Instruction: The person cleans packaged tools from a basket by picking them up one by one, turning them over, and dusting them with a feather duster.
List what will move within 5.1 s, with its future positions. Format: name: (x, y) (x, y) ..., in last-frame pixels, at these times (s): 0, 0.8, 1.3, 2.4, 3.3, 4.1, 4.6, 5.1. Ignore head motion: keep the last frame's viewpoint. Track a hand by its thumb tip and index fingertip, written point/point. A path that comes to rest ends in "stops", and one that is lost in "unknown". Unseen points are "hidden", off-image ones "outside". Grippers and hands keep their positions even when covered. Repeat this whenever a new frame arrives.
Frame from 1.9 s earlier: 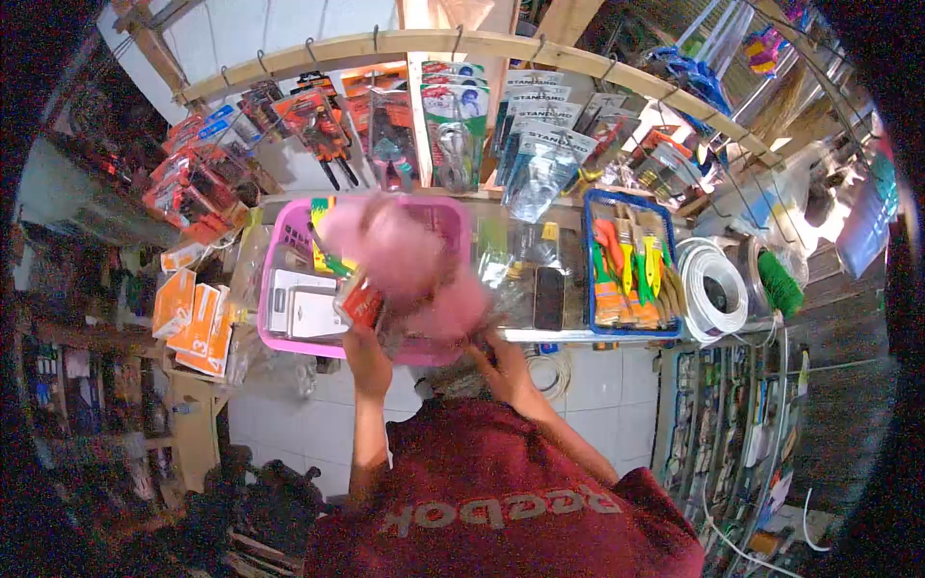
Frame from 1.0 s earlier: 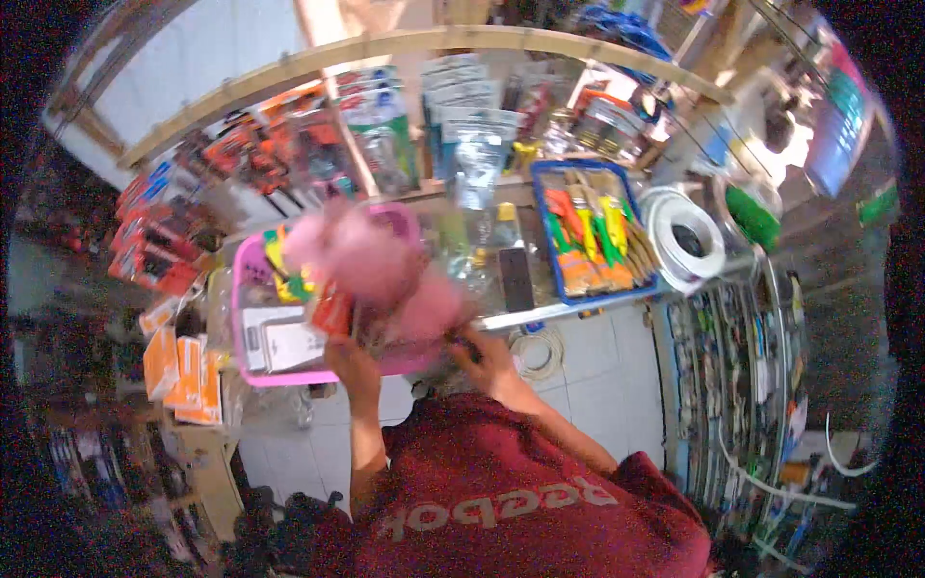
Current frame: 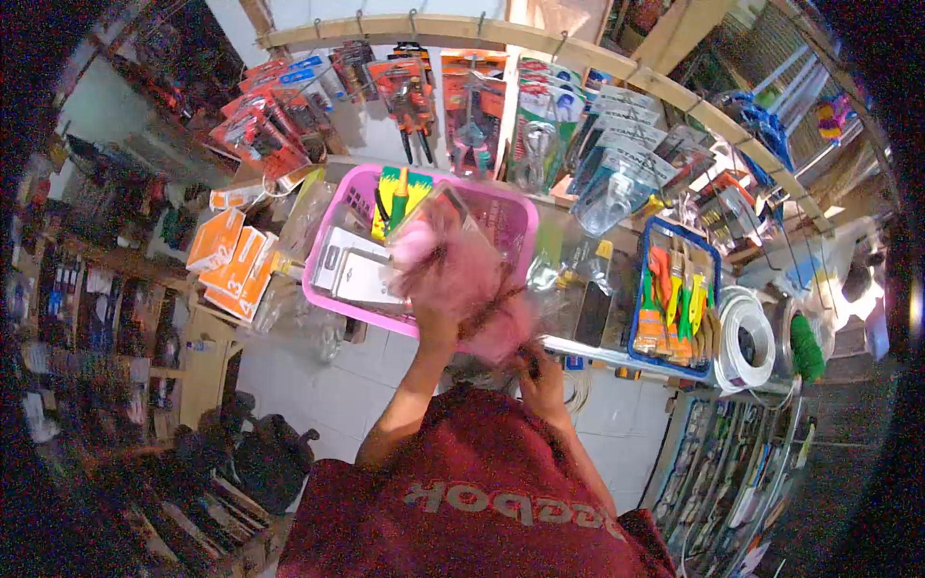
pink feather duster: (471, 282) (481, 282) (458, 316) (470, 293) (493, 265) (470, 288) (472, 285) (450, 298)
large Makita blister pack: (451, 231) (404, 272) (419, 251) hidden (423, 274) (408, 280) (399, 283) (398, 274)
left hand: (421, 269)/(440, 250) (370, 293)/(405, 255) (381, 283)/(413, 251) (435, 306)/(439, 269) (429, 282)/(420, 253) (428, 276)/(414, 243) (419, 280)/(414, 256) (403, 279)/(404, 266)
right hand: (526, 354)/(527, 346) (511, 362)/(513, 353) (516, 367)/(518, 356) (533, 352)/(535, 343) (526, 362)/(534, 352) (526, 357)/(529, 351) (508, 371)/(507, 362) (495, 384)/(498, 366)

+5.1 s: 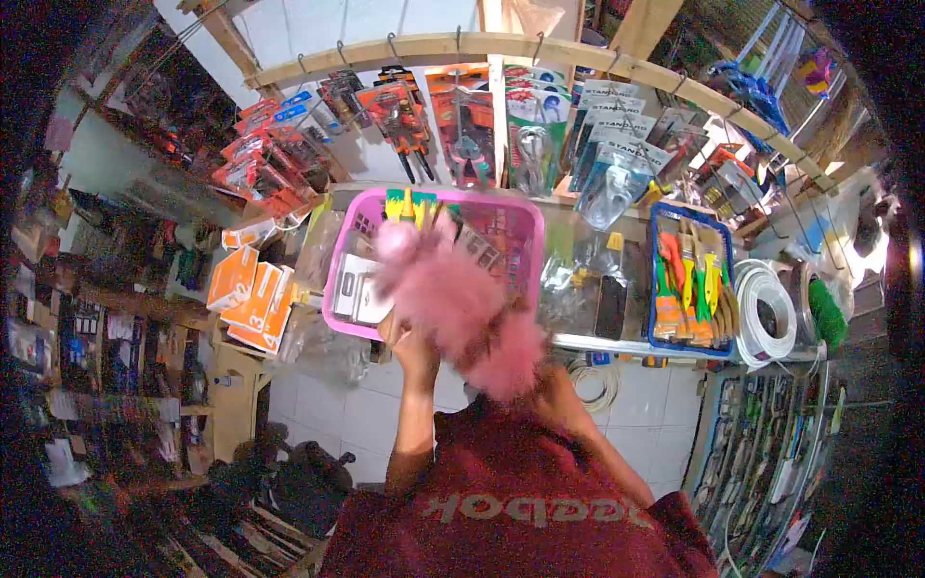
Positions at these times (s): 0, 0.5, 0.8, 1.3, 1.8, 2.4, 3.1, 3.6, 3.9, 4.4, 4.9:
pink feather duster: (465, 311) (486, 289) (536, 284) (546, 289) (564, 262) (578, 270) (587, 233) (538, 355) (511, 366) (485, 280) (506, 273)
large Makita blister pack: (411, 294) (409, 285) (403, 269) (413, 290) (416, 292) (462, 274) (510, 292) (486, 304) (460, 311) (418, 351) (434, 350)
left hand: (417, 298)/(416, 285) (410, 302)/(393, 280) (360, 283)/(396, 249) (354, 291)/(402, 261) (355, 294)/(404, 263) (406, 286)/(447, 250) (467, 296)/(511, 273) (427, 312)/(465, 292) (393, 315)/(439, 293) (373, 317)/(419, 297) (388, 316)/(438, 303)
right hand: (518, 388)/(519, 371) (527, 378)/(526, 365) (549, 375)/(550, 359) (584, 361)/(593, 357) (587, 350)/(590, 332) (600, 363)/(599, 357) (635, 319)/(641, 301) (644, 336)/(635, 310) (617, 335)/(606, 307) (601, 314)/(600, 285) (613, 311)/(614, 283)

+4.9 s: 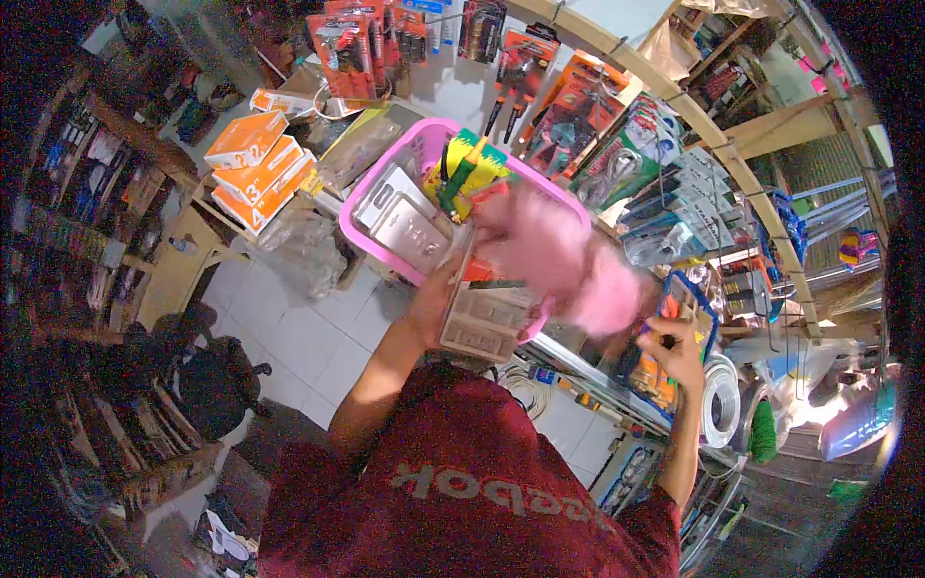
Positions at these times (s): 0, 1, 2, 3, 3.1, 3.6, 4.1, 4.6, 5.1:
pink feather duster: (561, 263) (578, 290) (597, 290) (493, 340) (543, 298) (539, 305) (534, 306) (595, 279) (523, 312)
large Makita blister pack: (488, 303) (523, 309) (503, 296) (484, 242) (478, 246) (468, 243) (461, 238) (486, 242) (519, 265)
left hand: (461, 249)/(510, 260) (488, 246)/(546, 253) (465, 242)/(515, 247) (415, 260)/(477, 218) (420, 256)/(476, 218) (402, 249)/(461, 209) (397, 243)/(463, 201) (433, 224)/(476, 203) (483, 247)/(520, 238)
right hand: (640, 341)/(649, 318) (657, 359)/(662, 338) (660, 359)/(668, 348) (567, 392)/(570, 383) (575, 390)/(576, 390) (578, 394)/(583, 388) (575, 397)/(579, 384) (608, 369)/(605, 385) (570, 396)/(573, 381)

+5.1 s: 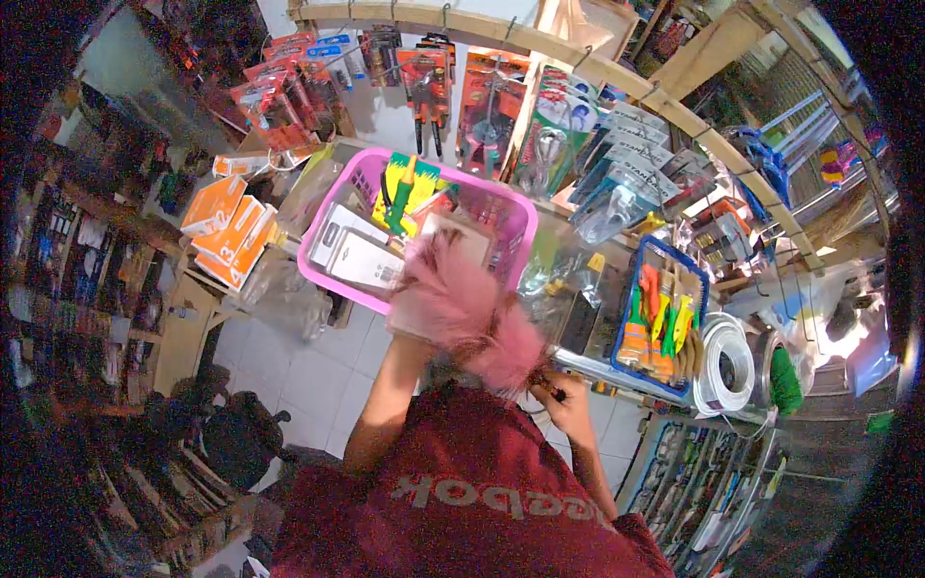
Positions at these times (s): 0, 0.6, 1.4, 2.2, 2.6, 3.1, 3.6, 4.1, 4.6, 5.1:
pink feather duster: (470, 315) (516, 307) (503, 282) (458, 323) (437, 278) (458, 274) (501, 284) (490, 323) (485, 338) (483, 331)
large Makita blister pack: (442, 272) (477, 290) (444, 287) (423, 257) (413, 259) (401, 261) (412, 245) (415, 247) (425, 261) (428, 277)
left hand: (401, 263)/(440, 245) (443, 282)/(468, 269) (394, 278)/(437, 263) (387, 283)/(409, 258) (403, 293)/(405, 265) (415, 293)/(408, 267) (362, 232)/(407, 224) (358, 237)/(404, 227) (384, 247)/(418, 238) (447, 288)/(469, 292)
right hand: (536, 390)/(536, 374) (586, 379)/(587, 360) (573, 357)/(576, 344) (549, 361)/(551, 352) (500, 370)/(501, 376) (499, 371)/(500, 366) (559, 368)/(566, 352) (578, 362)/(584, 341) (580, 372)/(582, 351) (595, 361)/(593, 332)

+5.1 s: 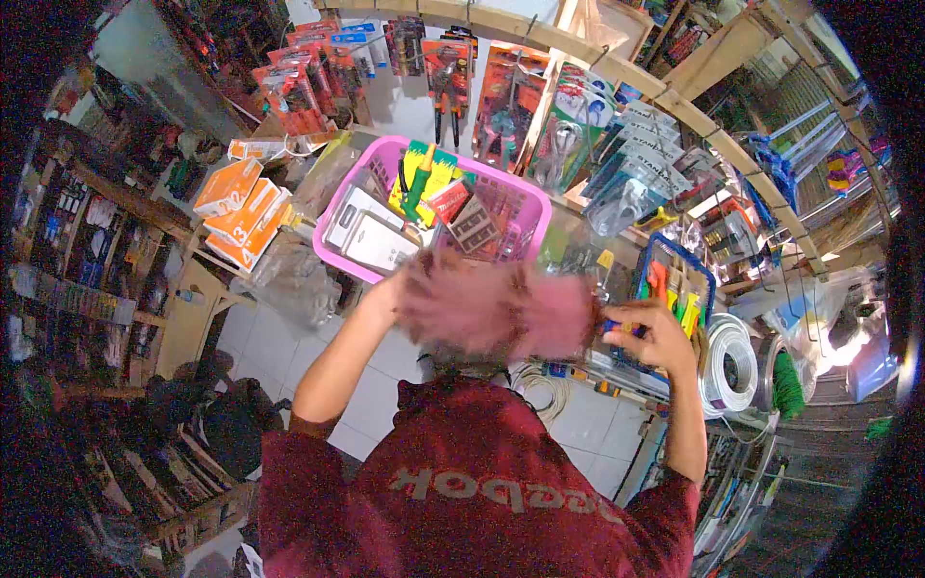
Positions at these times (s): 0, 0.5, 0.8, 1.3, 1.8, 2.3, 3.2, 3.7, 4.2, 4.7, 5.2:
pink feather duster: (499, 311) (531, 261) (539, 260) (559, 257) (535, 295) (529, 256) (514, 265) (515, 266) (569, 239) (583, 241) (541, 303)
large Makita blister pack: (448, 255) (449, 271) (463, 257) (476, 247) (461, 235) (460, 248) hidden hidden (484, 250) (530, 260) (533, 256)
left hand: (467, 264)/(487, 271) (424, 239)/(455, 240) (420, 235)/(457, 234) (428, 229)/(469, 231) (410, 245)/(454, 229) (431, 281)/(450, 232) (436, 282)/(446, 245) (449, 289)/(455, 243) (448, 279)/(472, 239) (504, 280)/(523, 248) (470, 242)/(511, 231)
right hand: (607, 343)/(606, 316) (610, 338)/(614, 315) (598, 350)/(607, 330) (608, 352)/(615, 333) (606, 352)/(616, 334) (576, 348)/(584, 335) (577, 354)/(583, 352) (582, 338)/(586, 335) (575, 339)/(574, 339) (592, 340)/(598, 336) (613, 355)/(618, 337)

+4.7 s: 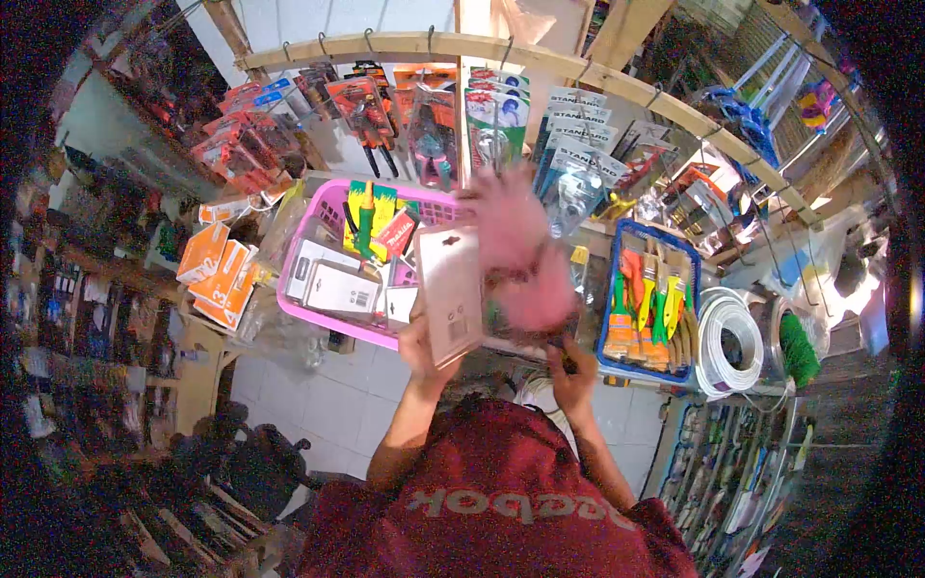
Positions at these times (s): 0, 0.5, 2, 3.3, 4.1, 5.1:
pink feather duster: (520, 254) (490, 325) (431, 323) (498, 316) (496, 336) (499, 266)
large Makita blister pack: (451, 292) (449, 289) (385, 283) (380, 298) (388, 284) (437, 305)
left hand: (422, 319)/(446, 279) (381, 289)/(423, 268) (342, 285)/(370, 268) (339, 281)/(375, 274) (342, 271)/(377, 257) (420, 330)/(428, 276)
right hand: (547, 356)/(554, 351) (576, 367)/(579, 348) (526, 366)/(530, 342) (573, 359)/(575, 335) (581, 385)/(582, 368) (566, 348)/(565, 343)

